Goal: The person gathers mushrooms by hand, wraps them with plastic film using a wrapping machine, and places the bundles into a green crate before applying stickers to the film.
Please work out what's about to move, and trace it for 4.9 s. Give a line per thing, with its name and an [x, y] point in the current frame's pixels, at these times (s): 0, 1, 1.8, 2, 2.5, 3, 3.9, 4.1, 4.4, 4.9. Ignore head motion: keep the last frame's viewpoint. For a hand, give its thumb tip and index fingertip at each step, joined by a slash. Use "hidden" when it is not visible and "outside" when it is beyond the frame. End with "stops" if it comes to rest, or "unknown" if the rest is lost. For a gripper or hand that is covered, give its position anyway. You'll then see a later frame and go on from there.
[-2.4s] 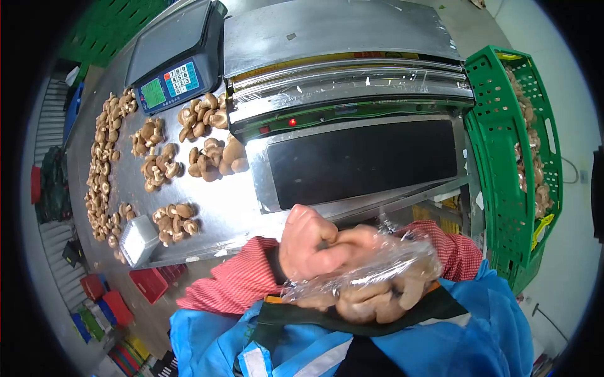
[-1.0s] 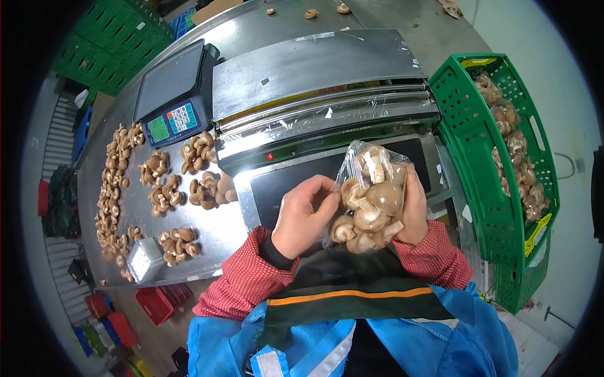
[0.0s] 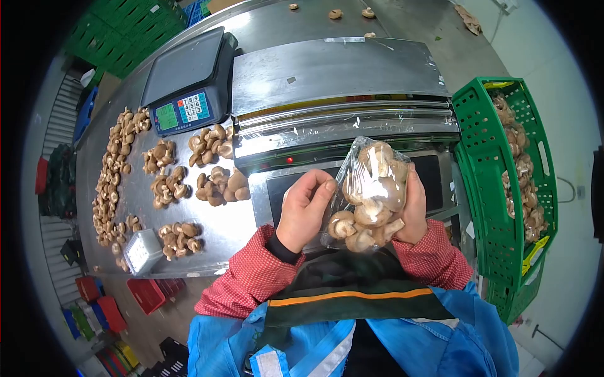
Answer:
clear tray of mushrooms: [370, 198] [383, 214] [388, 216] [368, 212] [366, 229] [540, 173] hidden hidden hidden hidden
clear tray of mushrooms: [180, 240] [180, 240] [180, 240] [180, 240] [180, 240] [180, 240] [180, 240] [180, 240] [181, 238] [175, 196]
left hand: [332, 185]/[332, 188] [351, 197]/[355, 205] [364, 214]/[368, 197] [343, 201]/[353, 197] [346, 204]/[349, 216] [466, 161]/[465, 167] [225, 212]/[232, 206] [154, 240]/[154, 236] [162, 243]/[163, 243] [155, 210]/[157, 210]
right hand: [413, 173]/[391, 163] [415, 191]/[406, 182] [430, 187]/[406, 188] [425, 174]/[411, 172] [406, 212]/[396, 203] [562, 178]/[554, 176] [416, 148]/[411, 143] [218, 231]/[218, 226] [196, 233]/[203, 234] [196, 179]/[203, 179]

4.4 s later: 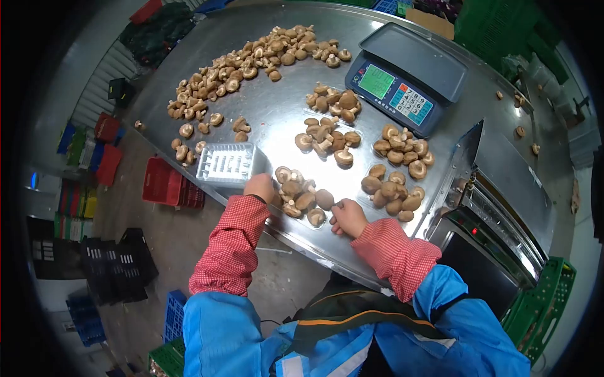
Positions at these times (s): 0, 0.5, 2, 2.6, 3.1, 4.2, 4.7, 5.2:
clear tray of mushrooms: [302, 196] [388, 177] [553, 200] [509, 192] [518, 211] [474, 296] [438, 311] [439, 353]
clear plastic wrapping film: [505, 221] [505, 221] [531, 230] [506, 183] [510, 206] [500, 234] stops
left hand: [269, 181]/[268, 181] [346, 164]/[343, 164] [533, 177]/[531, 180] [512, 155]/[505, 153] [516, 173]/[513, 180] [442, 254]/[436, 266] [431, 302]/[434, 299] [469, 345]/[479, 332]
right hand: [334, 210]/[335, 215] [437, 193]/[438, 197] [571, 254]/[570, 256] [541, 187]/[538, 191] [549, 208]/[542, 216] [511, 307]/[505, 315] [454, 317]/[449, 314] [427, 315]/[416, 305]

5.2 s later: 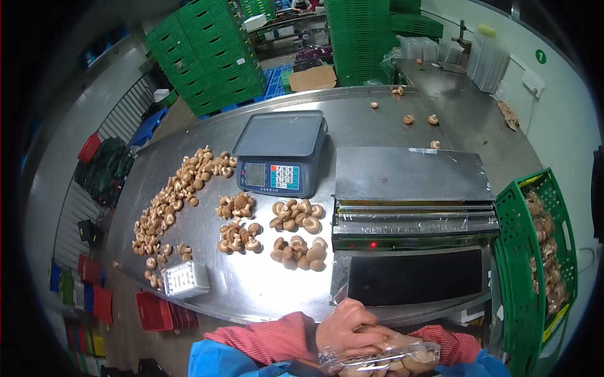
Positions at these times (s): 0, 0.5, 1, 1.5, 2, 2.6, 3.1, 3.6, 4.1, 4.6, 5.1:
clear tray of mushrooms: [387, 361] [378, 316] [555, 263] hidden hidden hidden hidden hidden hidden hidden hidden
clear tray of mushrooms: [240, 238] [240, 238] [240, 238] [240, 238] [240, 238] [242, 238] [284, 198] [402, 178] [406, 173] stops
clear plastic wrapping film: [415, 224] [415, 224] [415, 224] [415, 224] [415, 224] [415, 224] [415, 224] [415, 224] [403, 227] [405, 146] [391, 179]
left hand: [378, 346]/[386, 330] [349, 307]/[364, 304] [473, 276]/[474, 276] [445, 281]/[448, 276] [215, 251]/[215, 249] [224, 245]/[224, 243] [250, 207]/[250, 203] [370, 180]/[367, 180] [354, 216]/[367, 206] [355, 102]/[360, 106] [369, 159]/[364, 165]
right hand: [366, 333]/[355, 329] [430, 303]/[400, 299] [572, 265]/[565, 264] [544, 274]/[543, 278] [341, 252]/[340, 248] [263, 230]/[266, 232] [322, 193]/[325, 195] [433, 180]/[435, 180] [465, 217]/[460, 211] [472, 120]/[472, 122] [422, 156]/[423, 162]

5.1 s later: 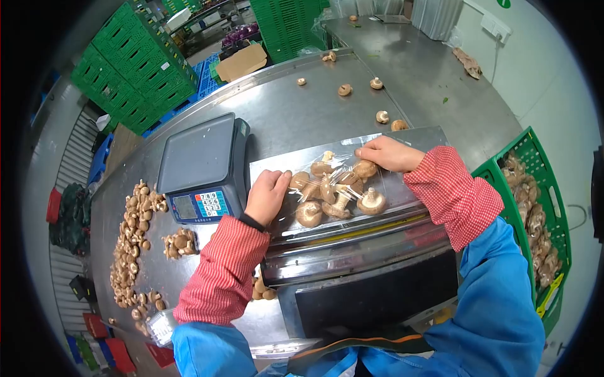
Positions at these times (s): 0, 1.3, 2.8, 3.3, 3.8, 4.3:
clear tray of mushrooms: [335, 189] [355, 314] outside [429, 348] [544, 277] hidden
clear plastic wrapping film: [330, 179] [366, 238] stops
left hand: [287, 176]/[285, 181] [298, 310]/[302, 316] outside/[288, 357] [375, 349]/[388, 326] [458, 309]/[458, 305] [407, 317]/[412, 309]
right hand: [358, 155]/[363, 158] [421, 288]/[422, 293] outside [447, 339]/[440, 315] [560, 273]/[556, 275] [548, 257]/[549, 257]

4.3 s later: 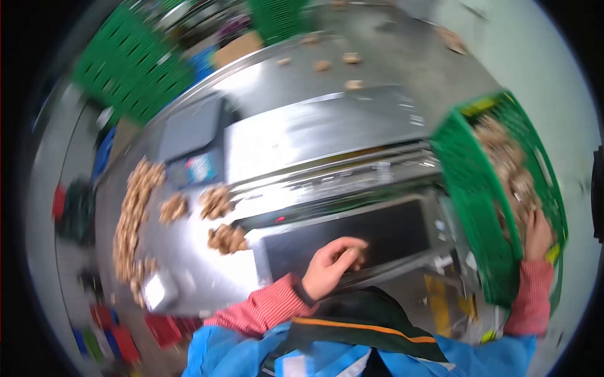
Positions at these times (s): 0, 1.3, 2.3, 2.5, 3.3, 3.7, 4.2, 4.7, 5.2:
clear tray of mushrooms: [227, 238] [210, 259] [293, 135] [293, 134] [293, 134] [294, 139] [294, 145] [290, 144] [295, 144]
clear plastic wrapping film: [335, 187] [335, 187] [335, 187] [335, 187] [291, 105] [302, 141] [305, 149] [300, 151] [307, 151]
left hand: [355, 251]/[363, 246] [198, 272]/[196, 267] [252, 154]/[255, 149] [223, 193]/[231, 179] [225, 90]/[229, 90] [255, 132]/[254, 137] [251, 137]/[258, 147] [247, 137]/[250, 147] [253, 134]/[262, 143]
right hand: [534, 214]/[535, 215] [223, 246]/[226, 245] [344, 129]/[347, 124] [391, 148]/[384, 135] [327, 56]/[332, 58] [319, 106]/[327, 113] [329, 114]/[328, 125] [291, 116]/[295, 122] [331, 117]/[329, 130]

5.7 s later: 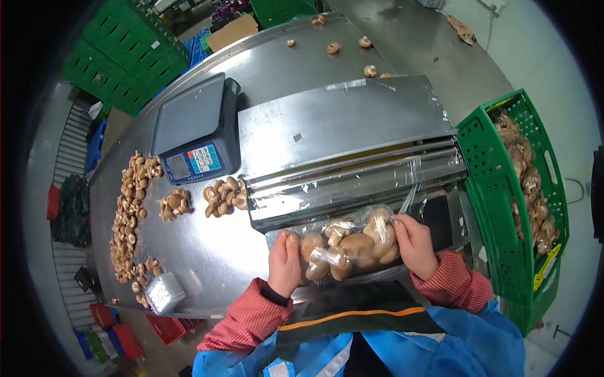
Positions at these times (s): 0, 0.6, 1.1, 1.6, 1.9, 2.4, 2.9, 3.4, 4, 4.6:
clear tray of mushrooms: [347, 246] [347, 246] [356, 291] [356, 293] [359, 324] [365, 339] [530, 283] [536, 260] [543, 263] hidden
clear plastic wrapping film: [344, 207] [356, 179] [356, 179] [356, 179] [356, 179] [356, 179] [356, 179] hidden hidden hidden
left hand: [294, 237]/[297, 241] [293, 256]/[295, 261] [265, 297]/[271, 305] [337, 288]/[345, 286] [348, 319]/[354, 306] [328, 345]/[344, 321] [520, 285]/[525, 271] [520, 253]/[536, 236] [543, 250]/[549, 238] unknown
right hand: [397, 223]/[393, 221] [411, 224]/[413, 223] [440, 249]/[439, 261] [381, 275]/[366, 275] [357, 308]/[342, 300] [364, 332]/[349, 317] [551, 276]/[548, 266] [550, 258]/[552, 260] [551, 276]/[553, 272] [554, 296]/[550, 296]

